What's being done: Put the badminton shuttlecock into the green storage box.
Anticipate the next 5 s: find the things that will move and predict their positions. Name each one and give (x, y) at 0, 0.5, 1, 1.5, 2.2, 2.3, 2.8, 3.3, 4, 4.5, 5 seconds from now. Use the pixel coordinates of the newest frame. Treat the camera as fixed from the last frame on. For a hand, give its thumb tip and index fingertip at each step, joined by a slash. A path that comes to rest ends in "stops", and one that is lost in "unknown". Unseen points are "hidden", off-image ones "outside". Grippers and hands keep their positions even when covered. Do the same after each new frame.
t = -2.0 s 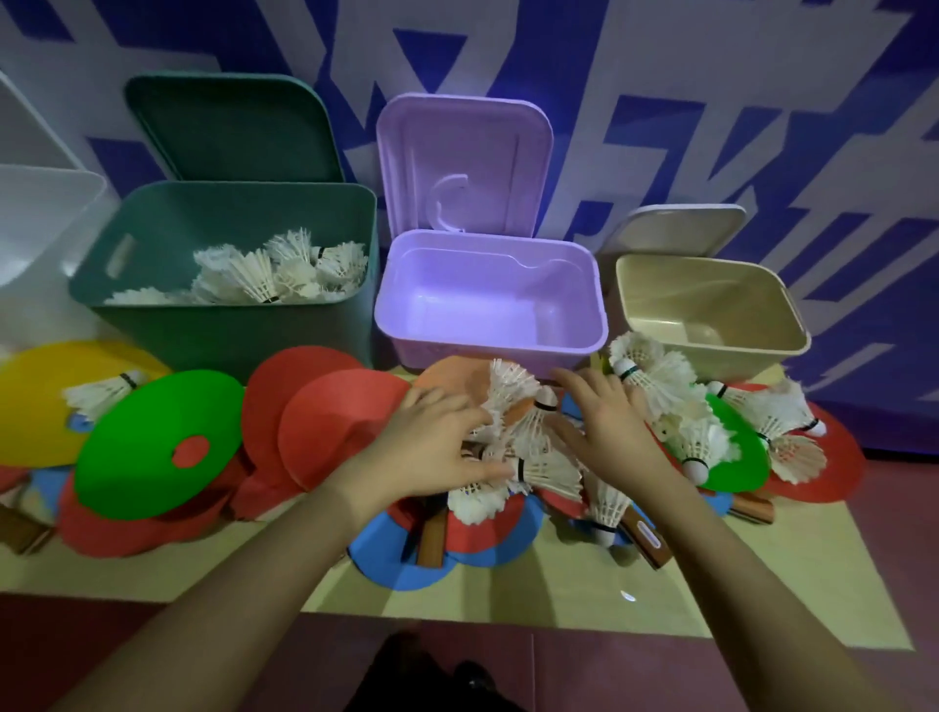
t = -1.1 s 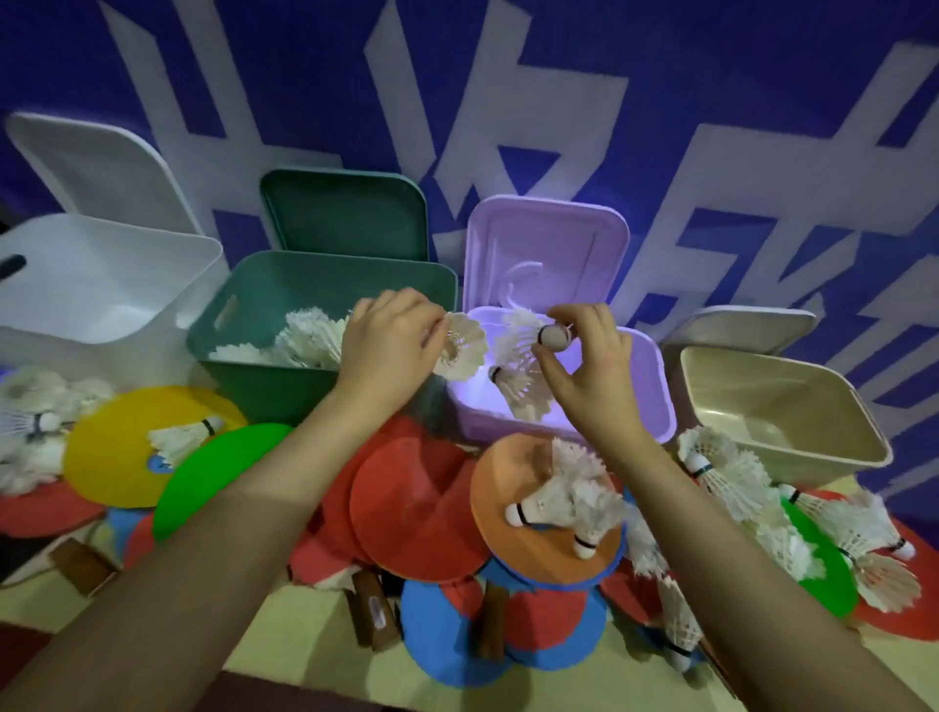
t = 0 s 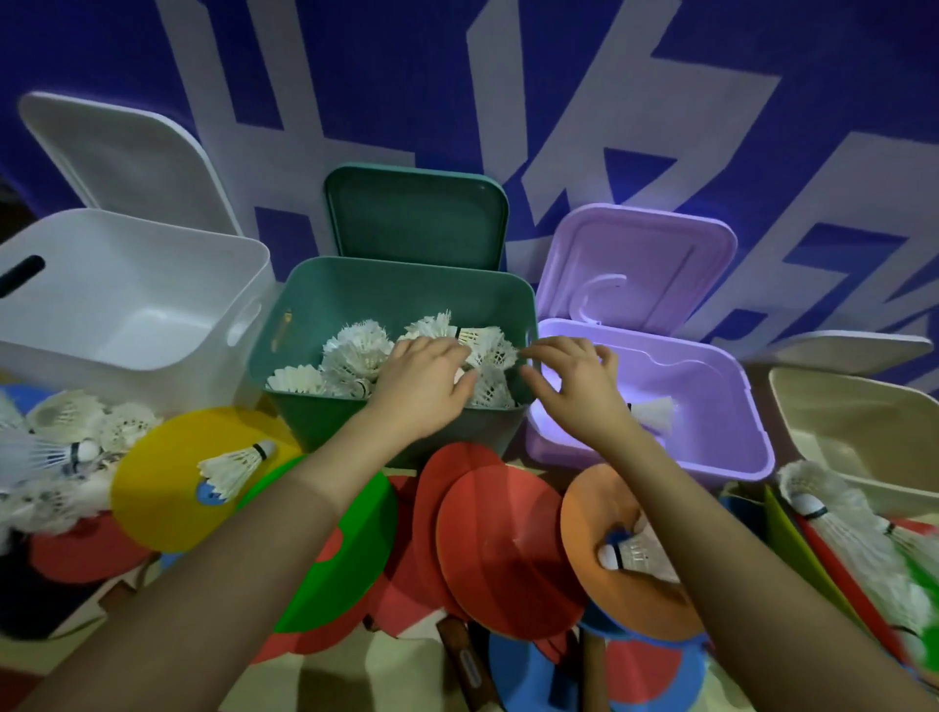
white feather shuttlecock: (650, 415) (650, 415) (676, 403) (659, 412) (529, 298) (464, 303) (394, 364) hidden hidden hidden hidden
white feather shuttlecock: hidden (670, 498) (757, 422) (724, 412) (593, 329) (536, 325) (436, 370) hidden hidden hidden hidden
white feather shuttlecock: (638, 555) (638, 555) (638, 555) (638, 555) (638, 555) (638, 555) (638, 555) (638, 555) (660, 541) (657, 535) (576, 390)
white feather shuttlecock: (701, 566) (701, 566) (701, 566) (701, 566) (701, 566) (701, 566) (701, 566) (701, 566) (709, 561) (763, 534) (649, 425)
left hand: (476, 365)/(472, 341) (647, 400)/(622, 384) (667, 403)/(664, 380) (665, 422)/(653, 393) (552, 309)/(519, 276) (484, 316)/(459, 275) (391, 371)/(383, 347) (564, 374)/(550, 342) (670, 555)/(665, 499) (693, 555)/(670, 502) (631, 415)/(571, 361)
right hand: (525, 363)/(519, 356) (668, 488)/(674, 467) (793, 426)/(786, 421) (744, 408)/(735, 407) (626, 323)/(615, 312) (570, 315)/(557, 305) (452, 369)/(449, 367) (652, 387)/(633, 378) (754, 556)/(736, 539) (812, 553)/(793, 537) (698, 432)/(682, 423)

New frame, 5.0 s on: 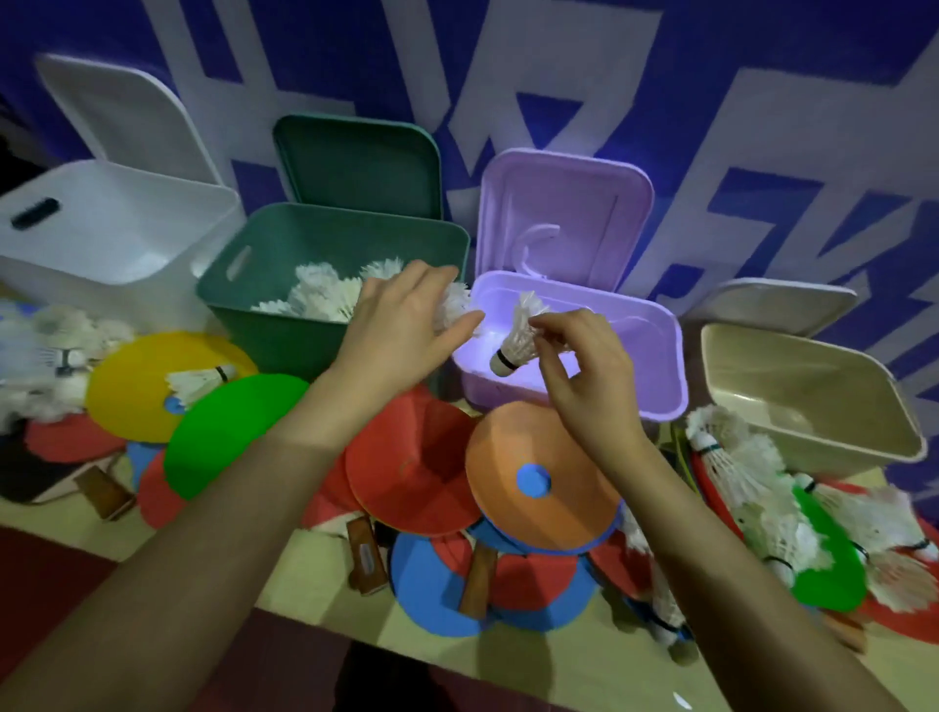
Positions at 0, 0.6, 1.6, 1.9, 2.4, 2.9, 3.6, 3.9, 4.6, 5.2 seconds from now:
white feather shuttlecock: (455, 304) (305, 222) hidden hidden hidden hidden hidden hidden hidden hidden
white feather shuttlecock: (518, 338) (353, 226) hidden hidden hidden hidden hidden hidden hidden hidden
white feather shuttlecock: (634, 529) (634, 529) (634, 529) (634, 529) (647, 520) (639, 515) (513, 349) (399, 266) hidden hidden
white feather shuttlecock: (668, 609) (668, 609) (668, 609) (668, 609) (668, 609) (686, 575) (557, 374) (425, 269) (284, 261) hidden
left hand: (478, 315)/(448, 276) (305, 219)/(294, 195) (413, 252)/(418, 248) (580, 365)/(571, 346) (667, 516)/(658, 482) (644, 501)/(637, 506) (497, 321)/(500, 322) (358, 227)/(366, 229) (271, 273)/(285, 267) (244, 273)/(257, 255)
right hand: (546, 337)/(535, 329) (358, 224)/(351, 219) (475, 276)/(477, 271) (668, 403)/(654, 387) (708, 580)/(702, 557) (720, 572)/(714, 561) (575, 365)/(567, 364) (433, 261)/(427, 261) (291, 252)/(289, 248) (278, 285)/(280, 268)

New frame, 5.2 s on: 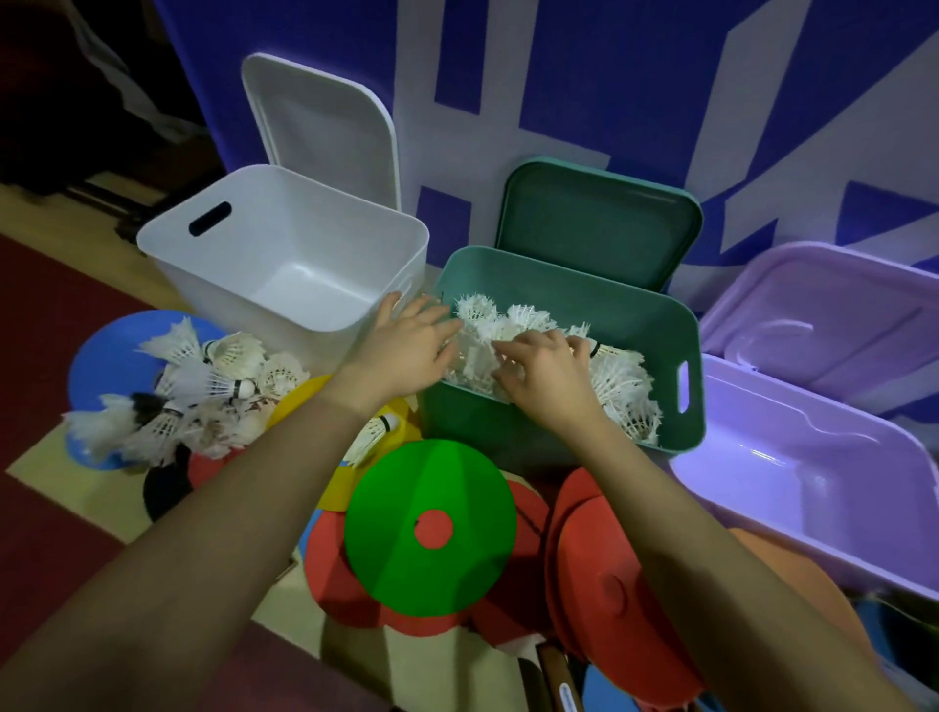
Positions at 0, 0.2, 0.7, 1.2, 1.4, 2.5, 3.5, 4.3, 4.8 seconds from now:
white feather shuttlecock: (370, 437) (370, 437) (357, 440) (374, 445) (359, 435) (507, 340) hidden hidden hidden
white feather shuttlecock: (282, 376) (282, 376) (282, 376) (282, 376) (283, 374) (494, 267) hidden hidden hidden
white feather shuttlecock: (176, 345) (176, 345) (176, 345) (176, 345) (176, 345) (176, 345) hidden (194, 351) (183, 246)
white plastic shuttlecock: (208, 385) (208, 385) (208, 385) (208, 385) (208, 385) (208, 385) (208, 385) (201, 381) (216, 310)
left hand: (457, 338)/(464, 313) (434, 328)/(438, 299) (267, 371)/(272, 368) (246, 406)/(251, 369) (240, 415)/(247, 395) (482, 269)/(478, 269) (291, 253)/(315, 241) (176, 334)/(182, 323) (159, 253)/(163, 255)
right hand: (497, 359)/(494, 335) (491, 353)/(487, 326) (329, 414)/(340, 396) (357, 447)/(354, 435) (334, 411)/(337, 414) (510, 299)/(506, 294) (320, 272)/(334, 267) (215, 364)/(214, 369) (222, 285)/(222, 286)

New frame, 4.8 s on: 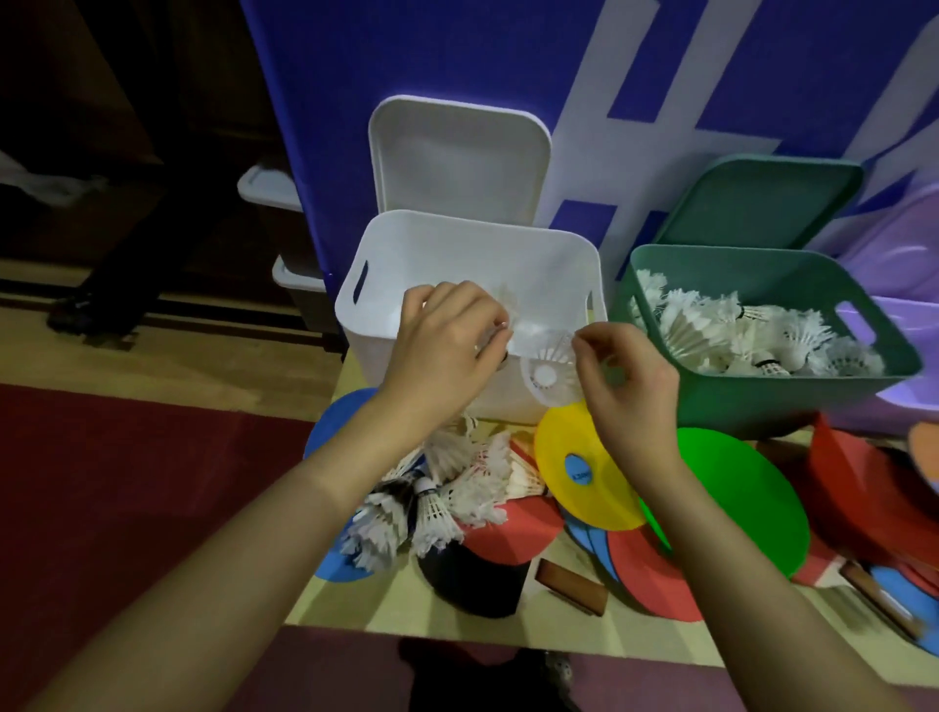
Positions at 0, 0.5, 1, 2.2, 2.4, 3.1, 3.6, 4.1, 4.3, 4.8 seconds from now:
white feather shuttlecock: (499, 316) (730, 249) (714, 272) (692, 283) (692, 283) (692, 283) (692, 283) hidden hidden hidden
white plastic shuttlecock: (553, 370) (786, 270) (753, 296) (749, 302) (749, 302) (749, 302) (749, 302) hidden hidden hidden
white feather shuttlecock: (433, 520) (433, 520) (433, 520) (433, 520) (433, 520) (403, 495) (577, 374) (806, 274) (821, 260) (740, 310)
white feather shuttlecock: hidden hidden hidden (452, 441) (441, 443) (486, 465) (656, 372) (877, 276) (878, 265) (794, 301)
left hand: (503, 329)/(498, 330) (737, 248)/(727, 241) (739, 283)/(725, 271) (444, 389)/(435, 384) (421, 459)/(411, 431) (397, 481)/(390, 489) (579, 331)/(568, 336) (834, 241)/(814, 245) (844, 225)/(822, 235) (766, 296)/(751, 285)
right hand: (585, 342)/(579, 344) (827, 253)/(817, 241) (786, 272)/(778, 279) (473, 422)/(469, 398) (448, 450)/(440, 434) (507, 440)/(502, 433) (690, 349)/(679, 327) (919, 259)/(901, 239) (923, 249)/(902, 236) (821, 295)/(808, 278)

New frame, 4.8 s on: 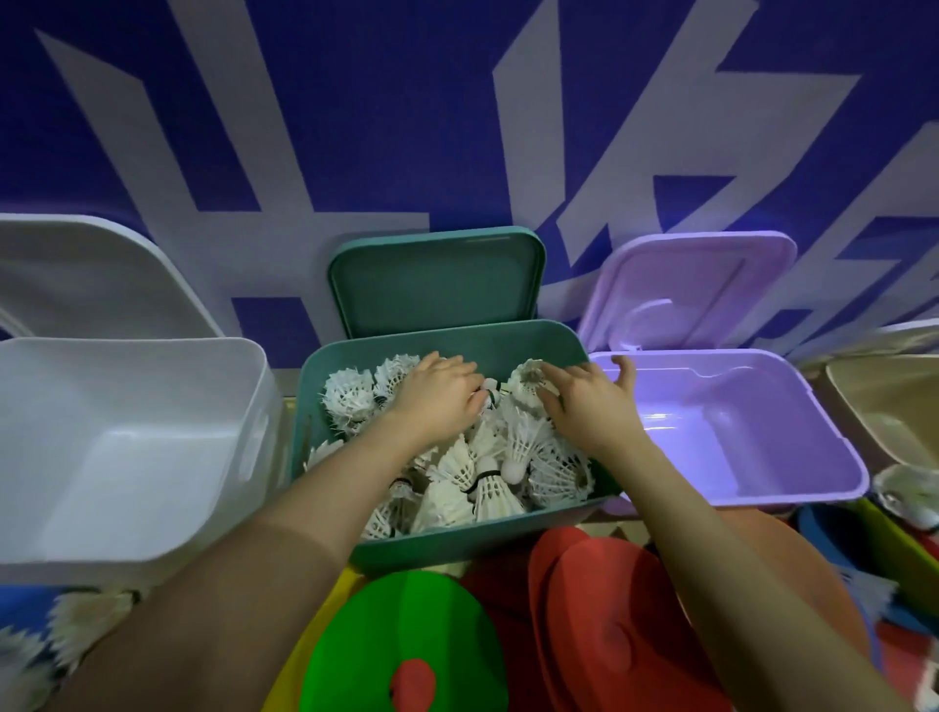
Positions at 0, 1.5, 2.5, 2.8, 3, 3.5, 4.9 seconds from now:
white feather shuttlecock: (528, 385) (548, 379) stops
white feather shuttlecock: hidden outside outside (136, 563) (360, 439) (441, 420) hidden
white feather shuttlecock: hidden outside outside (241, 493) (441, 422) (484, 463) hidden
left hand: (488, 386)/(487, 367) outside outside (107, 512)/(137, 487) (342, 418)/(351, 407) (444, 409)/(448, 413) outside
right hand: (543, 380)/(538, 357) outside outside/(13, 670) (249, 537)/(277, 512) (456, 446)/(469, 428) (503, 455)/(492, 443) outside/(23, 708)

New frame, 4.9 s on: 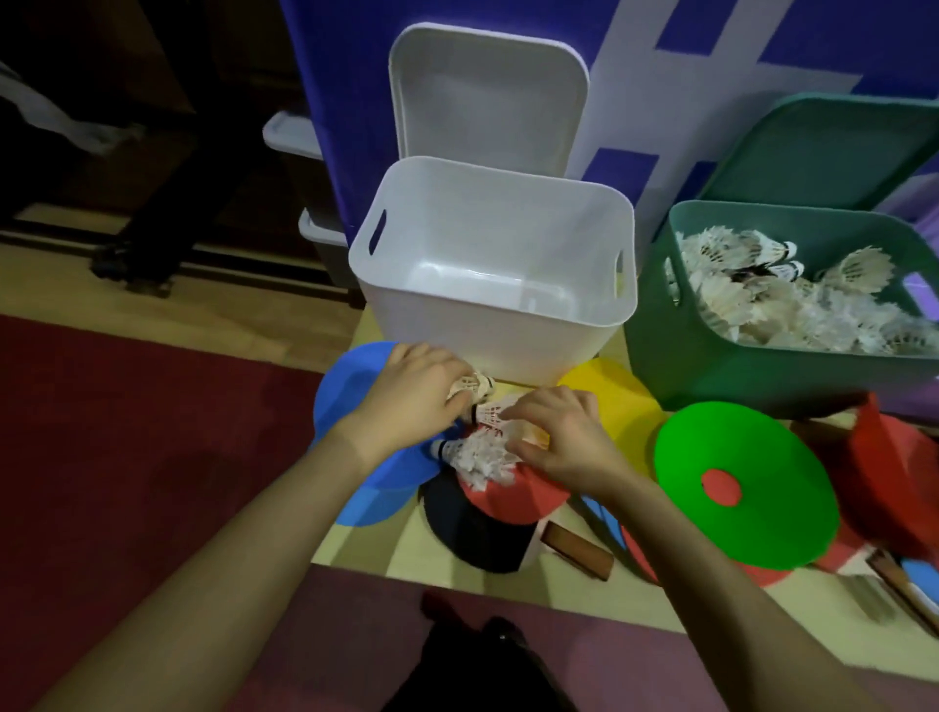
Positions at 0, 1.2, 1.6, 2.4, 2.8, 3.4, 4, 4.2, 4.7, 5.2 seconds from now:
white feather shuttlecock: (472, 388) (572, 278) (747, 222) hidden hidden hidden hidden hidden hidden hidden
white feather shuttlecock: (477, 457) (612, 343) (842, 265) (794, 291) hidden hidden hidden hidden hidden hidden
white shuttlecock bunch: hidden (491, 435) (491, 435) (491, 435) (491, 435) (491, 435) (488, 425) (488, 422) (643, 326) outside
white feather shuttlecock: (536, 448) (536, 448) (536, 448) (536, 448) (536, 448) (536, 448) (526, 435) (536, 432) (697, 349) outside
left hand: (472, 384)/(473, 364) (583, 294)/(556, 292) (802, 226)/(779, 220) (769, 265)/(738, 243) (810, 209)/(787, 186) (530, 318)/(521, 314) (467, 403)/(461, 405) (465, 390)/(460, 399) (627, 279)/(617, 288) (884, 204)/(869, 205)
right hand: (503, 439)/(496, 411) (642, 300)/(638, 305) (907, 223)/(892, 225) (821, 269)/(797, 250) (866, 229)/(837, 218) (571, 347)/(563, 342) (523, 445)/(519, 437) (527, 437)/(525, 423) (656, 360)/(657, 336) (915, 272)/(909, 247)

